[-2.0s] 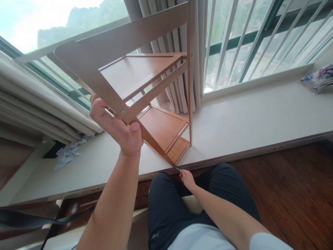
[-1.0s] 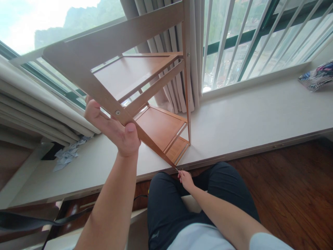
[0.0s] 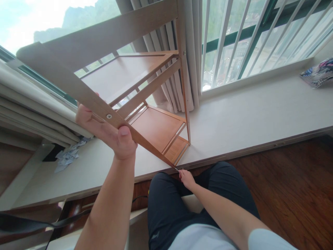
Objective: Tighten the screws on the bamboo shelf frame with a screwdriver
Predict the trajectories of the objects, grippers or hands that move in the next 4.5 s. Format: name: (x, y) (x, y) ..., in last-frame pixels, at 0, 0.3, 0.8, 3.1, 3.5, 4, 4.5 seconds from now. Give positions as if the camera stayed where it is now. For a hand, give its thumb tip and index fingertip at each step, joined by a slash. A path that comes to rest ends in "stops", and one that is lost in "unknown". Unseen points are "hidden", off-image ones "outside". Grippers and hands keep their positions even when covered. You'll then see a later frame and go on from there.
three-tier bamboo shelf: (145, 106) (146, 104) (147, 99) hidden (151, 101) (143, 116) (143, 115)
small metal screwdriver: (177, 170) (183, 168) (192, 147) (192, 146) (191, 146) (191, 148) (194, 158)
left hand: (132, 141)/(98, 102) (131, 142)/(97, 103) (129, 132)/(104, 105) unknown
right hand: (180, 170)/(180, 178) (186, 167)/(185, 175) (194, 146)/(193, 152) (194, 145)/(193, 151) (193, 145)/(192, 151) (192, 146)/(192, 153) (193, 157)/(194, 167)

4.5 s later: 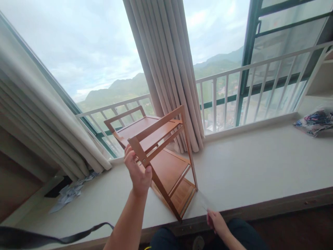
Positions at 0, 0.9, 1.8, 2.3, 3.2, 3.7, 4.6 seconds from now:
three-tier bamboo shelf: (160, 160) (159, 163) (162, 164) (158, 165) (172, 153) (177, 154) (175, 154)
small metal screwdriver: (206, 209) (165, 184) (192, 145) (196, 172) (206, 165) (218, 157) (198, 139)
left hand: (152, 166)/(137, 151) (130, 153)/(128, 151) (139, 179)/(140, 179) (151, 180)/(153, 187) (196, 153)/(191, 167) (188, 169)/(184, 169) (151, 161)/(156, 159)
right hand: (203, 207)/(206, 222) (169, 187)/(165, 194) (193, 144)/(192, 147) (198, 170)/(195, 174) unknown

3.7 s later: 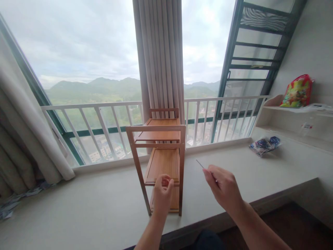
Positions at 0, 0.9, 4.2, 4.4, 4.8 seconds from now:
small metal screwdriver: (200, 165) (186, 149) (205, 134) (169, 152) (162, 153)
left hand: (172, 179)/(168, 179) (137, 168)/(140, 167) (157, 174)/(162, 181) (159, 174)/(164, 181) (160, 174)/(164, 180)
right hand: (204, 170)/(211, 186) (186, 149)/(192, 161) (203, 132)/(209, 149) (174, 152)/(185, 166) (164, 153)/(170, 165)

